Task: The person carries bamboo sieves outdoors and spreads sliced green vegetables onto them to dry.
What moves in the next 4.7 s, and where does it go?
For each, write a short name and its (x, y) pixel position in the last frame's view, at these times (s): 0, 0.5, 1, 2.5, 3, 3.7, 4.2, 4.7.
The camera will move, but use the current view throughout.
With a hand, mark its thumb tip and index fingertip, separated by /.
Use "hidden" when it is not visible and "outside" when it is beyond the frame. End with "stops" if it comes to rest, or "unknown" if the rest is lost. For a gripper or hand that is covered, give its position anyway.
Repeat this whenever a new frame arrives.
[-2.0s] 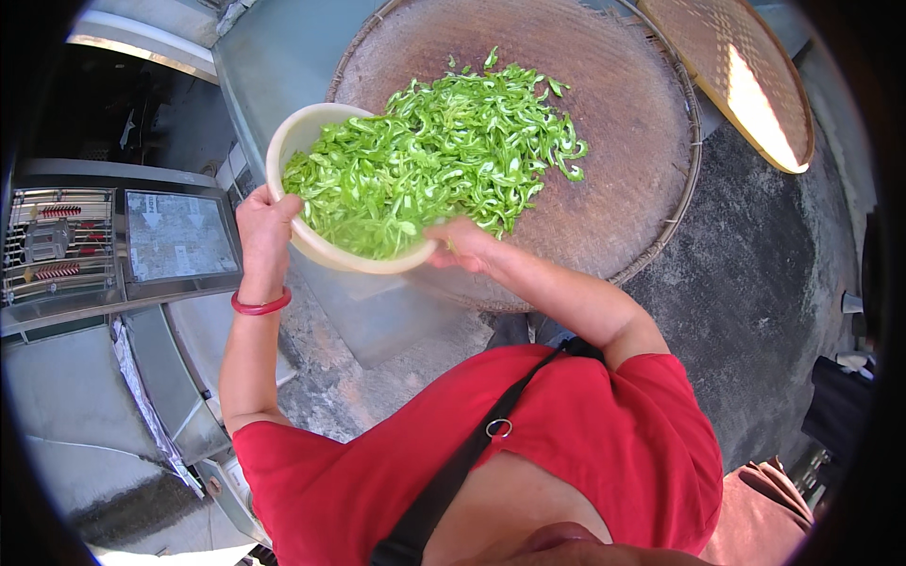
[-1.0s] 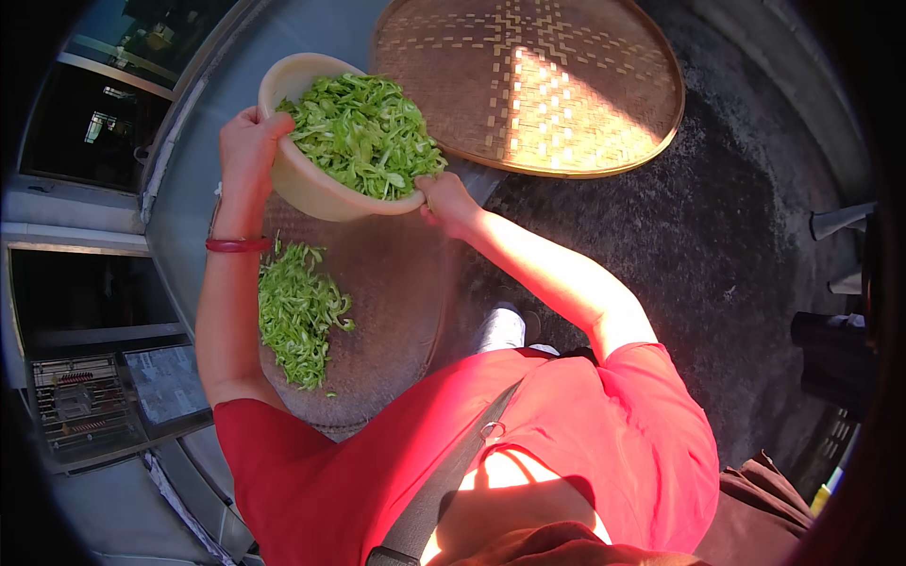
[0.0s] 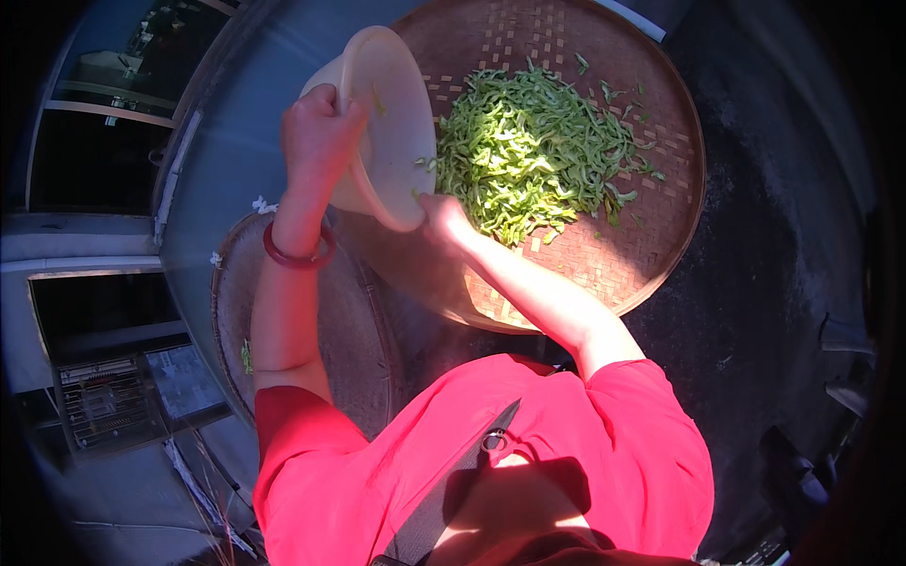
cream plastic basin: (371, 130) (363, 169) (451, 190) (564, 124) (647, 67) outside outside outside
batch of sliced green vegetables: (531, 153) (531, 153) (531, 153) (531, 153) (531, 153) (531, 153) (567, 106) (513, 135)
left hand: (355, 105)/(341, 109) (291, 217)/(288, 224) (374, 243)/(373, 244) (539, 227)/(539, 226) (658, 135)/(647, 125) (616, 311)/(606, 320) (588, 160)/(556, 175) (440, 124)/(400, 160)
right hand: (421, 190)/(418, 208) (444, 157)/(434, 144) (451, 201)/(447, 197) (655, 165)/(645, 178) (682, 73)/(689, 87) outside (611, 16)/(601, 9) (601, 26)/(595, 25)

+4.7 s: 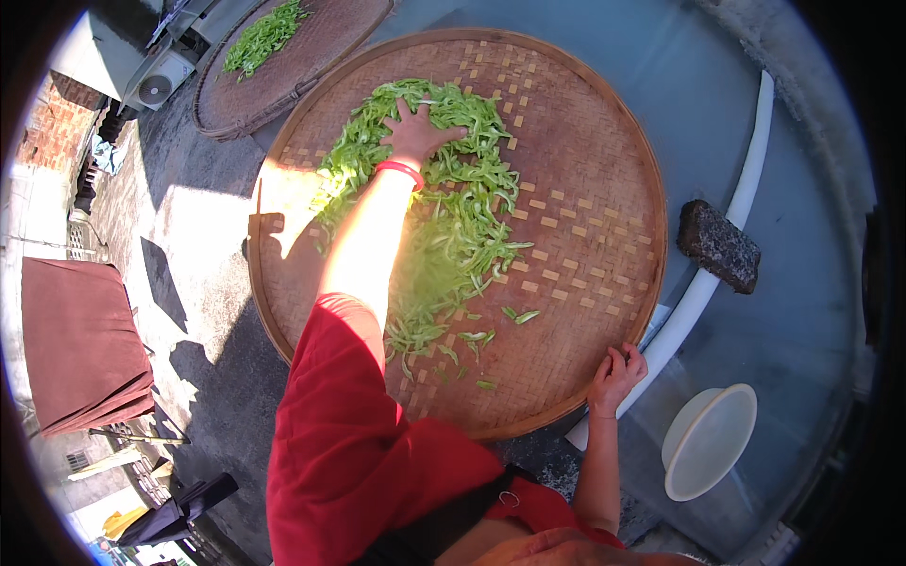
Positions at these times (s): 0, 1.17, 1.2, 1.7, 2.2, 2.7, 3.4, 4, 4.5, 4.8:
batch of sliced green vegetables: (432, 212) (450, 194) (448, 195) (430, 192) (453, 187) (449, 169) (461, 178) (460, 183) (468, 185) (459, 191)
left hand: (466, 138)/(425, 100) (404, 125)/(400, 92) (390, 129)/(388, 95) (365, 192)/(362, 168) (471, 88)/(447, 70) (636, 182)/(621, 142) (502, 110)/(492, 84) (499, 184)/(473, 144) (644, 302)/(649, 265) (598, 285)/(602, 247)

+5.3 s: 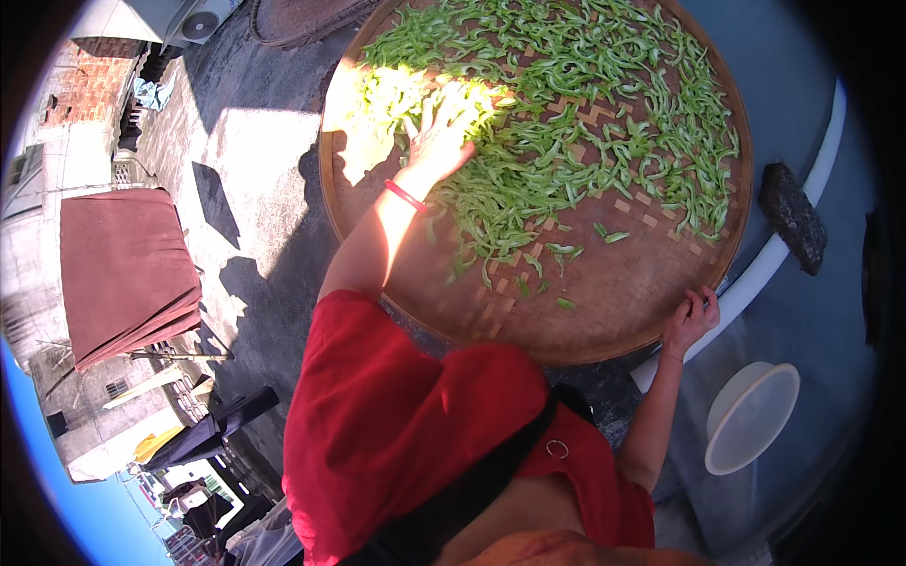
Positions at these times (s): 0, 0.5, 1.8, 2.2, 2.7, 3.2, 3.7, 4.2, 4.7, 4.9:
batch of sliced green vegetables: (545, 120) (533, 115) (539, 114) (527, 114) (511, 109) (543, 124) (558, 128) (575, 141) (565, 157) (569, 160)
left hand: (475, 147)/(473, 108) (435, 77)/(424, 53) outside (478, 37)/(450, 12) (414, 172)/(407, 136) (552, 241)/(563, 200) (641, 200)/(648, 163) (553, 269)/(577, 233) (609, 308)/(634, 265) (577, 353)/(602, 321)
right hand: (688, 303)/(687, 294) (693, 308)/(692, 301) (694, 324)/(693, 314) (694, 320)/(693, 314) (694, 312)/(694, 305) (690, 307)/(690, 298) (685, 305)/(687, 297) (634, 242)/(646, 220) (648, 270)/(670, 237) (615, 319)/(626, 282)

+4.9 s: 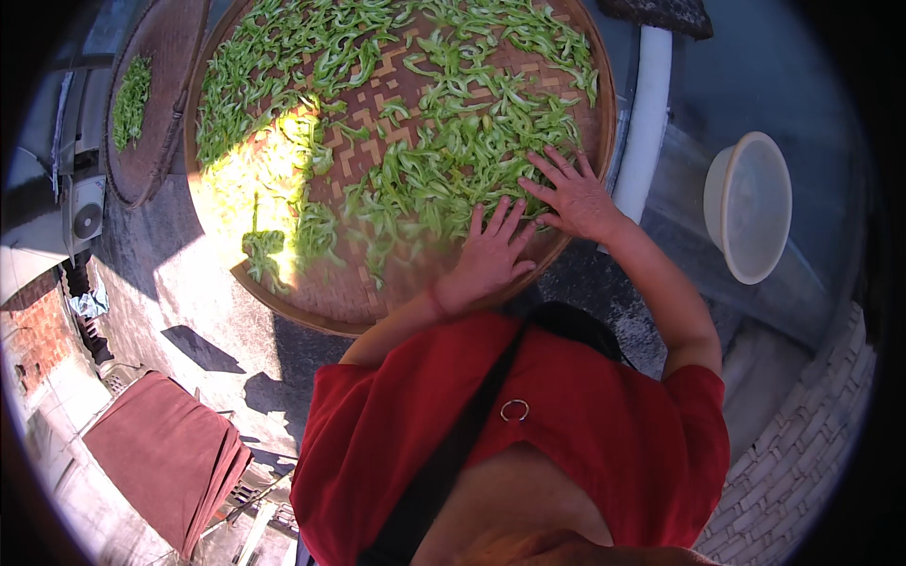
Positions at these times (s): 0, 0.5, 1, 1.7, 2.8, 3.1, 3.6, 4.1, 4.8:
batch of sliced green vegetables: (396, 116) (398, 117) (388, 125) (391, 149) (339, 176) (339, 170) (324, 146) (331, 146) (357, 139)
left hand: (533, 266)/(533, 223) (487, 129)/(479, 98) (464, 237)/(452, 192) (403, 197)/(382, 168) (320, 270)/(312, 254) (279, 234)/(272, 223) (263, 135)/(233, 124) (282, 162)/(251, 142) (338, 196)/(314, 159)
right hand: (543, 213)/(527, 174) (530, 144)/(527, 111) (531, 188)/(529, 150) (448, 153)/(440, 122) (311, 244)/(299, 234) (293, 214)/(273, 197) (385, 215)/(386, 186) (390, 216)/(392, 193) (379, 131)/(389, 89)

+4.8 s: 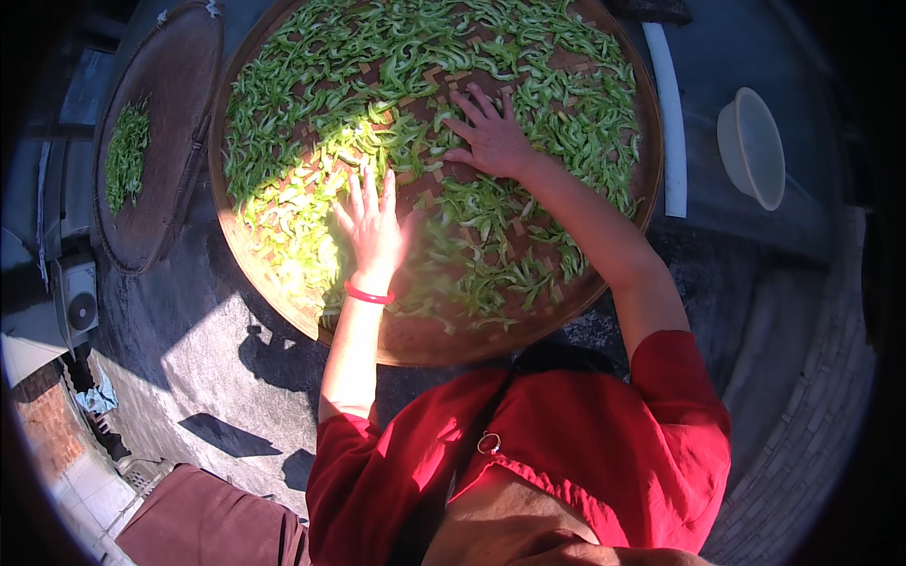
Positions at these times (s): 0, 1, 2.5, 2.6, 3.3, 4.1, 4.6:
batch of sliced green vegetables: (432, 149) (470, 143) (471, 177) (466, 177) (460, 191) (472, 161) (476, 154)
left hand: (417, 213)/(388, 173) (570, 241)/(562, 199) (498, 278)/(478, 255) (470, 292)/(438, 268) (495, 338)/(484, 309) (522, 321)/(513, 300) (535, 317)/(526, 297)
right hand: (452, 140)/(455, 98) (588, 188)/(582, 166) (568, 223)/(556, 204) (545, 229)/(530, 208) (512, 266)/(486, 236) (559, 141)/(557, 108) (536, 109)/(533, 74)

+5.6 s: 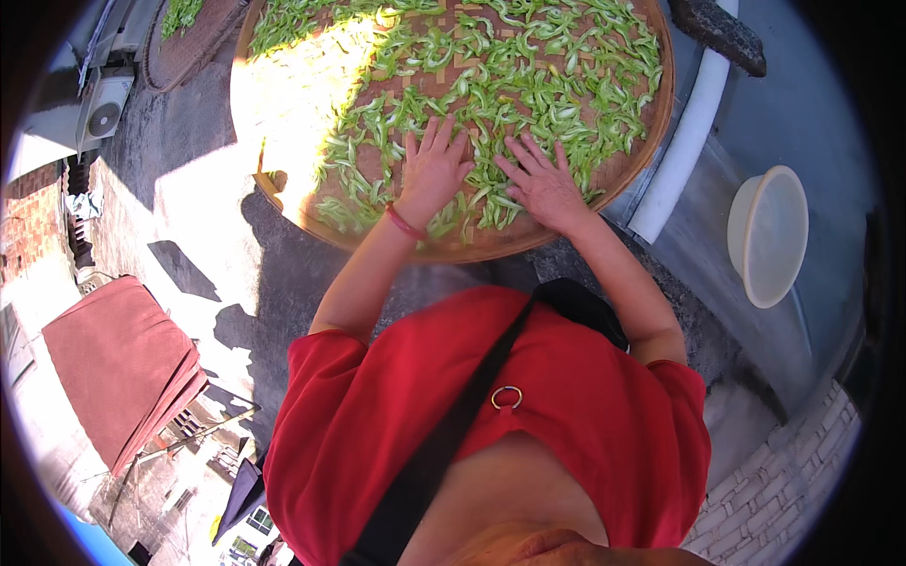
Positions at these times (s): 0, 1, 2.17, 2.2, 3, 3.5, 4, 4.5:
batch of sliced green vegetables: (450, 92) (431, 71) (440, 61) (439, 63) (411, 75) (404, 86) (404, 84) (422, 75)
left hand: (475, 171)/(470, 138) (463, 91)/(447, 58) (411, 16)/outside (404, 19)/(372, 0) (323, 129)/(297, 105) (332, 153)/(311, 121) (344, 171)/(348, 141) (399, 64)/(385, 35)
right hand: (514, 191)/(504, 159) (560, 181)/(566, 164) (570, 182)/(573, 178) (569, 182)/(572, 178) (578, 180)/(581, 176) (581, 177)/(585, 173) (579, 173)/(584, 173) (569, 174)/(576, 175)

